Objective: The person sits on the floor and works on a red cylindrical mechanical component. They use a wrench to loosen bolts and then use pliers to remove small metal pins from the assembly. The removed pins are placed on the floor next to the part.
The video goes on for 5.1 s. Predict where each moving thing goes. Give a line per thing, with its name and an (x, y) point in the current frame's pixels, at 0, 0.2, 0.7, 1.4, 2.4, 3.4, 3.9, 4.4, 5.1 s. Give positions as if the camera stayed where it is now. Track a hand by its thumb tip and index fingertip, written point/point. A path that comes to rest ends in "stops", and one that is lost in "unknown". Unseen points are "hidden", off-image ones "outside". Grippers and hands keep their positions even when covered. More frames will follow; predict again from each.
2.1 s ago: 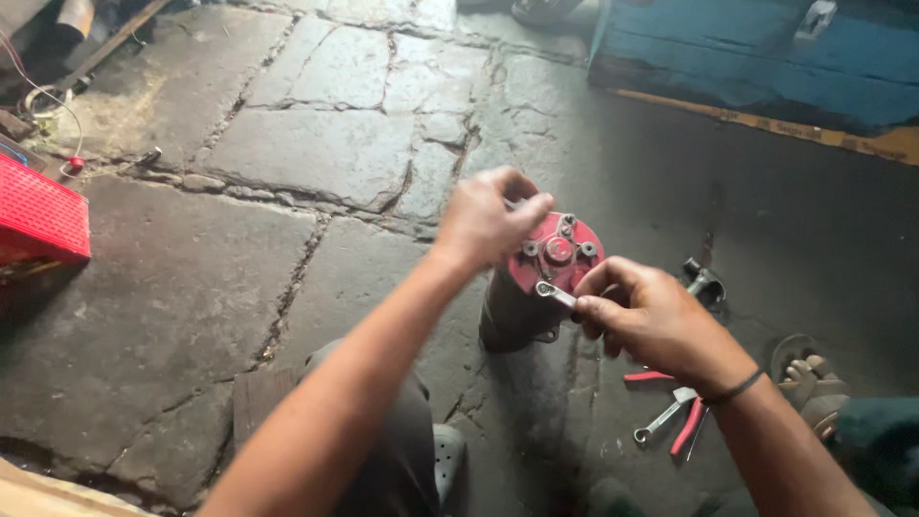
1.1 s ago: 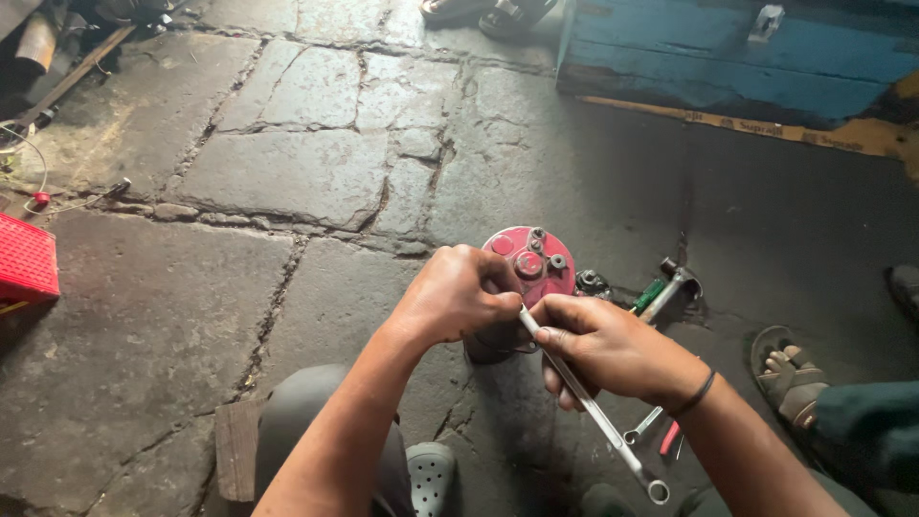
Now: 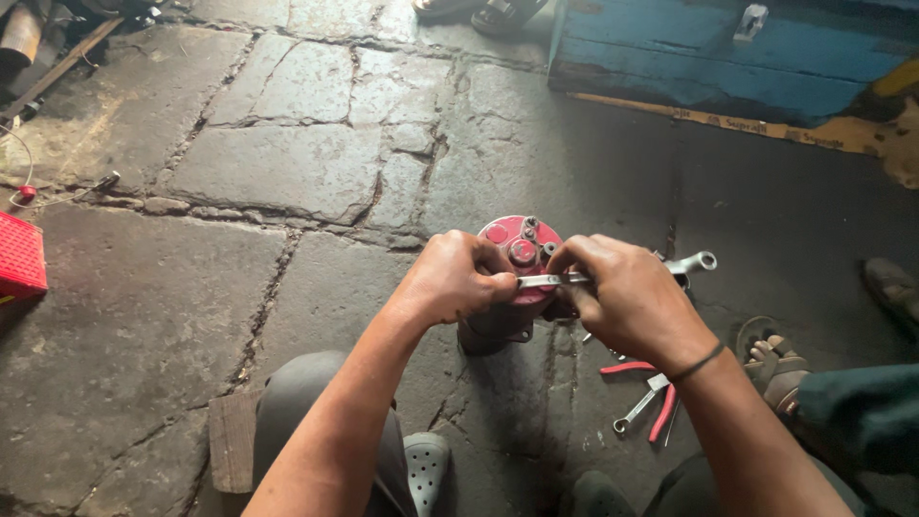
long silver ring wrench: (603, 274) (588, 343) (612, 243) (594, 254) (582, 261) (578, 262) stops
left hand: (510, 281)/(509, 276) (506, 281)/(507, 279) (499, 294)/(507, 283) (504, 296)/(512, 284) (525, 297)/(511, 277) (520, 303)/(500, 280) (521, 296)/(497, 275) stops
right hand: (563, 280)/(557, 265) (546, 333)/(551, 307) (593, 253)/(583, 241) (586, 258)/(573, 252) (587, 272)/(567, 262) (579, 271)/(573, 265) stops

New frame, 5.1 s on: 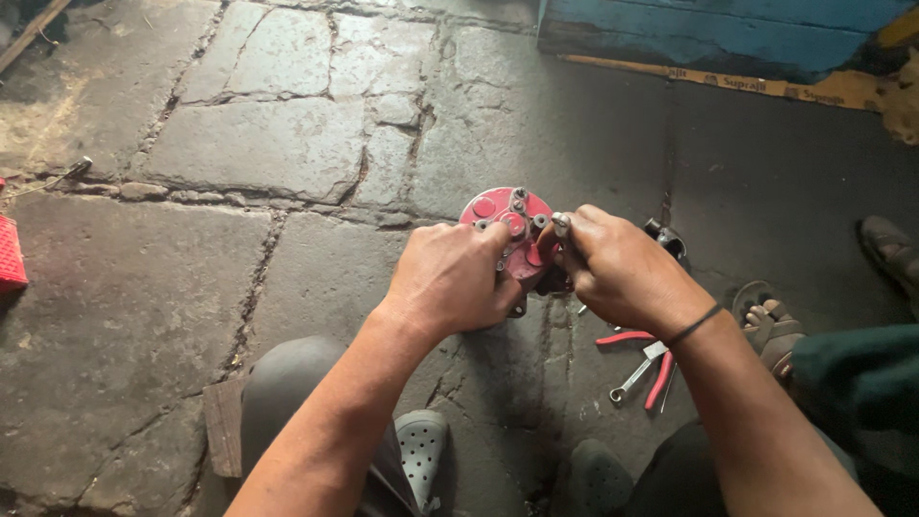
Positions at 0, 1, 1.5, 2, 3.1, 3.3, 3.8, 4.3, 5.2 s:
red cylindrical starter motor: (505, 253) (505, 257) (504, 257) (512, 255) (480, 249) stops
long silver ring wrench: (564, 240) (561, 245) (562, 245) (570, 247) (501, 264) (501, 256) (482, 242) (480, 246) (617, 162)
left hand: (513, 273)/(493, 253) (513, 269)/(492, 254) (496, 268)/(501, 255) (517, 265)/(505, 249) (457, 175)/(459, 178) (458, 177)/(462, 181) (454, 182)/(458, 186) (448, 186)/(454, 189) (359, 235)/(361, 239)
right hand: (562, 247)/(565, 243) (565, 248)/(565, 244) (558, 249)/(559, 244) (550, 261)/(550, 246) (500, 281)/(493, 259) (496, 278)/(494, 259) (494, 277)/(493, 259) (500, 277)/(489, 264) (611, 195)/(614, 193)

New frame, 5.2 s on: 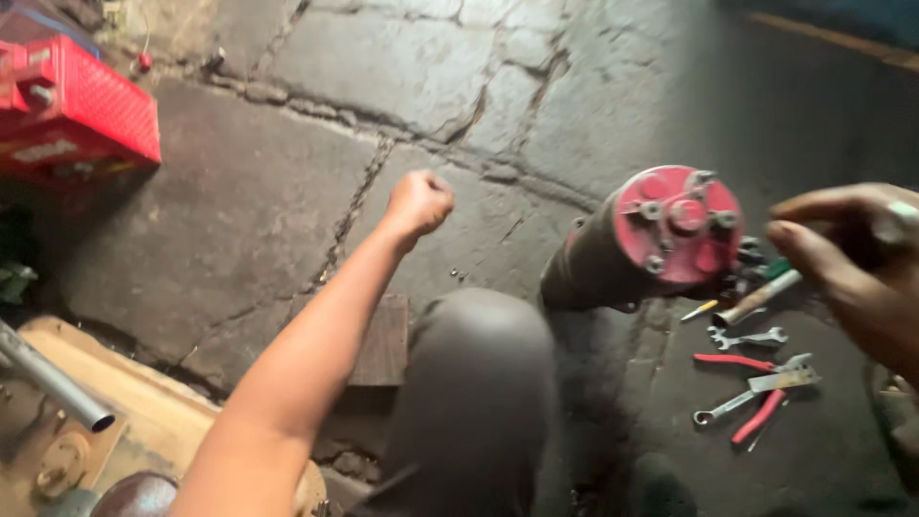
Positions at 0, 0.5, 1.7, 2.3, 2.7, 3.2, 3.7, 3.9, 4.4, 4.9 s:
red cylindrical starter motor: (643, 241) (643, 241) (643, 241) (627, 274) (672, 286) (692, 282) (653, 260) (643, 259) (634, 249) (624, 262)
long silver ring wrench: (893, 227) hidden (767, 221) (731, 294) (690, 342) (610, 376) (591, 351) stops
red-handled pliers: (764, 383) (764, 383) (764, 383) (764, 383) (764, 383) (764, 383) (764, 383) (764, 383) (743, 378) (813, 377)
left hand: (452, 196)/(453, 200) (446, 280)/(446, 276) (406, 269)/(413, 268) (653, 284)/(601, 158) (668, 292)/(641, 174) (682, 264)/(659, 192) (606, 180)/(625, 182) (600, 177)/(620, 182) (603, 172)/(622, 177) (604, 142)/(634, 167)
right hand: (779, 224)/(782, 222) (774, 267)/(777, 270) (740, 233)/(731, 235) (680, 267)/(700, 303) (735, 273)/(687, 308) (636, 360)/(617, 376) (670, 386)/(661, 397) (694, 408)/(709, 420) (706, 388)/(703, 399) (753, 374)/(754, 377)

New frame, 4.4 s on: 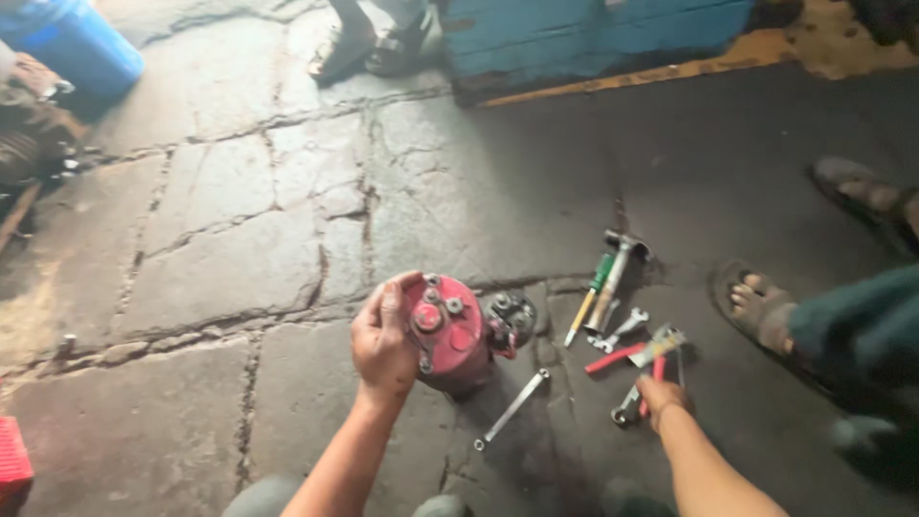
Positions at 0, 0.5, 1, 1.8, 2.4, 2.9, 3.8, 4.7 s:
red cylindrical starter motor: (451, 330) (455, 339) (436, 398) (434, 369) (451, 332) stops
red-handled pliers: (646, 356) (672, 330) (466, 337) (469, 322) (426, 312) (413, 321) (409, 330) (420, 327)
left hand: (393, 286)/(418, 277) (379, 266)/(420, 267) (471, 321)/(424, 267) (522, 365)/(443, 306) (497, 345)/(419, 278) (494, 337)/(419, 283) (487, 345)/(438, 289) (488, 345)/(434, 284)
right hand: (634, 379)/(640, 390) (642, 353)/(647, 354) (550, 334)/(532, 345) (491, 184)/(458, 185) (439, 211)/(408, 165) (414, 245)/(394, 161) (415, 266)/(373, 236) (423, 231)/(396, 201)

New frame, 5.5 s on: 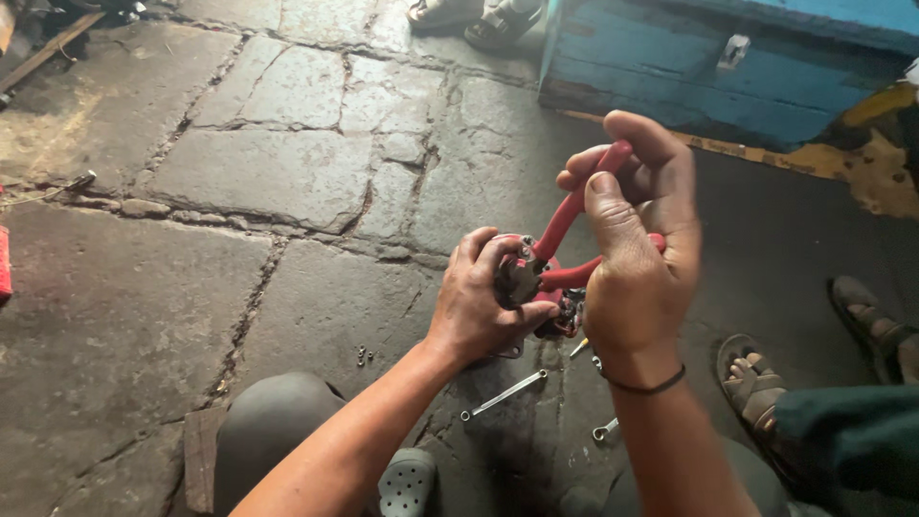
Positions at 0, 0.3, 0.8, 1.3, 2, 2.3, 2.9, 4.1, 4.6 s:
red-handled pliers: (567, 251) (558, 252) (567, 246) (556, 256) (546, 266) (553, 262) (562, 255) (611, 249) (588, 257)
left hand: (554, 313)/(518, 240) (560, 315)/(522, 240) (556, 315)/(521, 239) (553, 314)/(520, 239) (548, 307)/(518, 241) (540, 303)/(519, 242) (552, 304)/(518, 241) (512, 295)/(495, 288) (519, 313)/(502, 279)
right hand: (602, 178)/(615, 121) (613, 163)/(604, 124) (611, 162)/(595, 116) (578, 199)/(571, 161) (569, 221)/(556, 164) (550, 221)/(558, 144) (570, 219)/(587, 141) (652, 200)/(676, 132) (618, 211)/(635, 142)

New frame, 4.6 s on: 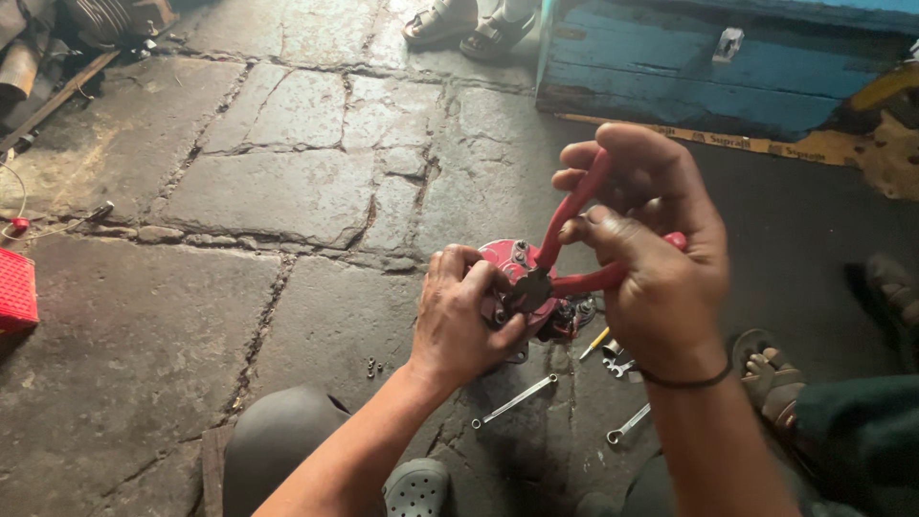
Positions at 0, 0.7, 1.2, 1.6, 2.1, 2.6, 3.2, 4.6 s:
red cylindrical starter motor: (508, 296) (505, 298) (508, 300) (510, 304) (509, 307) (506, 316) (508, 313) (510, 297)
red-handled pliers: (574, 256) (545, 265) (526, 270) (529, 266) (523, 270) (524, 283) (530, 275) (618, 244)
right hand: (601, 208)/(611, 139) (564, 201)/(597, 160) (511, 233)/(509, 195) (510, 224)/(500, 183) (519, 243)/(491, 203) (531, 236)/(513, 202) (539, 246)/(504, 193) (676, 193)/(694, 108)

